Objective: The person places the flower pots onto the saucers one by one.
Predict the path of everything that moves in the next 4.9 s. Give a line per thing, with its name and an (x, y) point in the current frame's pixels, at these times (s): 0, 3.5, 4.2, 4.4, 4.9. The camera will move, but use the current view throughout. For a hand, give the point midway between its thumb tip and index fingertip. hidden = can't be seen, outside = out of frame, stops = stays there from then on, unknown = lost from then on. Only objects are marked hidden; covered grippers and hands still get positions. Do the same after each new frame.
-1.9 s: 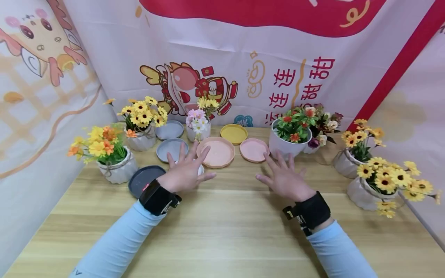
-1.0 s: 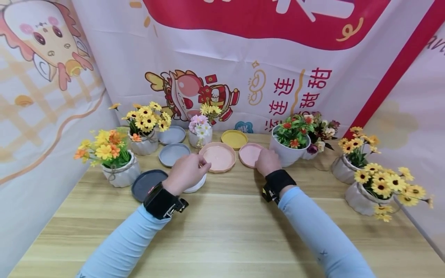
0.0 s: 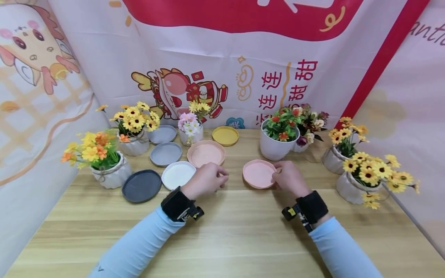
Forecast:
small pink saucer: (259, 174) (304, 169) (304, 174) stops
white pot of dense yellow daisies: (362, 181) hidden (312, 160) stops
left hand: (225, 176) (288, 167) stops

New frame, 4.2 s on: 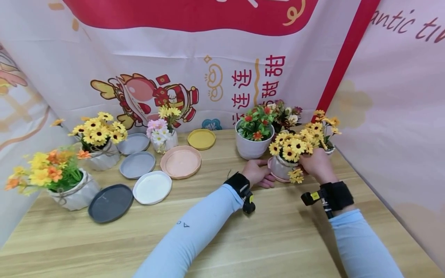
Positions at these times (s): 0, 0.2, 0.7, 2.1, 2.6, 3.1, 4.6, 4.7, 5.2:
yellow saucer: (202, 139) (202, 139) (202, 139) (202, 139) (202, 139) (200, 139) (248, 176) stops
left hand: (267, 165) (267, 166) (267, 166) (154, 140) (162, 149) (163, 151) (220, 175) (227, 176) (233, 173)
right hand: (296, 160) (296, 160) (297, 156) (256, 153) (210, 147) (209, 146) (258, 172) stops

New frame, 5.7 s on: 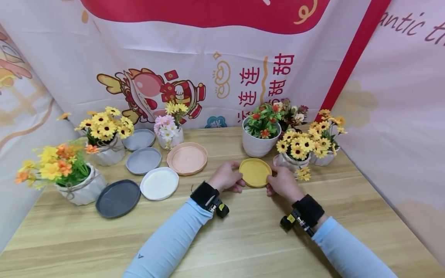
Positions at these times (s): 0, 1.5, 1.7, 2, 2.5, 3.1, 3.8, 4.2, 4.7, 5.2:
white pot of sparse orange-yellow daisies: (326, 145) (325, 146) (328, 147) (341, 151) (359, 144) (336, 128) (260, 158) (255, 162) stops
right hand: (265, 171) (331, 149) (334, 152) (348, 152) (373, 143) (354, 126) (274, 152) (265, 157) stops

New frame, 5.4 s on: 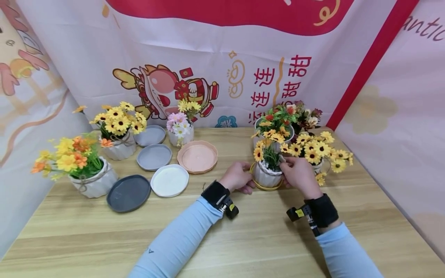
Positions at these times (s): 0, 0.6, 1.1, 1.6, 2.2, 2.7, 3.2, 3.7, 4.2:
large peach saucer: (197, 157) (197, 157) (197, 157) (197, 157) (197, 157) (213, 150) (224, 139) stops
left hand: (248, 171) (247, 171) (212, 143) (164, 154) (165, 157) (189, 149) (207, 149) unknown
right hand: (277, 161) (282, 157) (254, 137) (216, 145) (211, 160) (224, 153) (230, 149) (230, 149) (236, 128)

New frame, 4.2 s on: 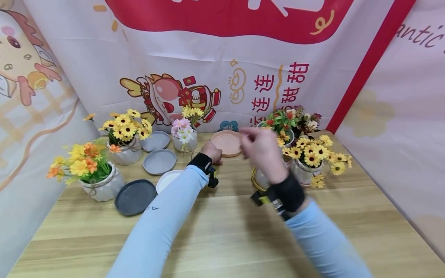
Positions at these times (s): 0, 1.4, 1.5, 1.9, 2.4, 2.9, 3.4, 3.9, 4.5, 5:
white pot with red flowers and green leaves: (280, 128) (269, 129) (265, 125) (248, 109) (231, 127) stops
left hand: (214, 150) (214, 148) (214, 148) (215, 149) (217, 148) (217, 150) (217, 151) (204, 152) (167, 176) (157, 175)
right hand: (238, 133) (286, 131) unknown

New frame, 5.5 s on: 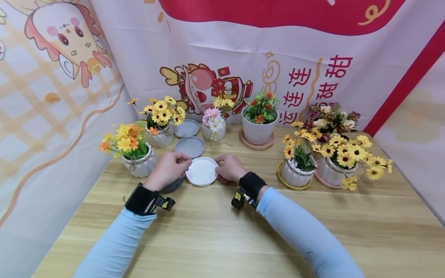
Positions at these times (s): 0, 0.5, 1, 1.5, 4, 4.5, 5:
white saucer: (202, 171) (232, 158) (248, 167) (249, 167) (254, 166) (252, 167) (251, 168)
pot of cream and purple roses: (333, 124) (333, 124) (333, 124) (333, 124) (355, 97) (315, 114) (273, 132)
left hand: (188, 161) (206, 158) (227, 160) (232, 164) (236, 166) stops
right hand: (213, 167) (241, 157) (256, 165) (260, 169) (353, 96) unknown

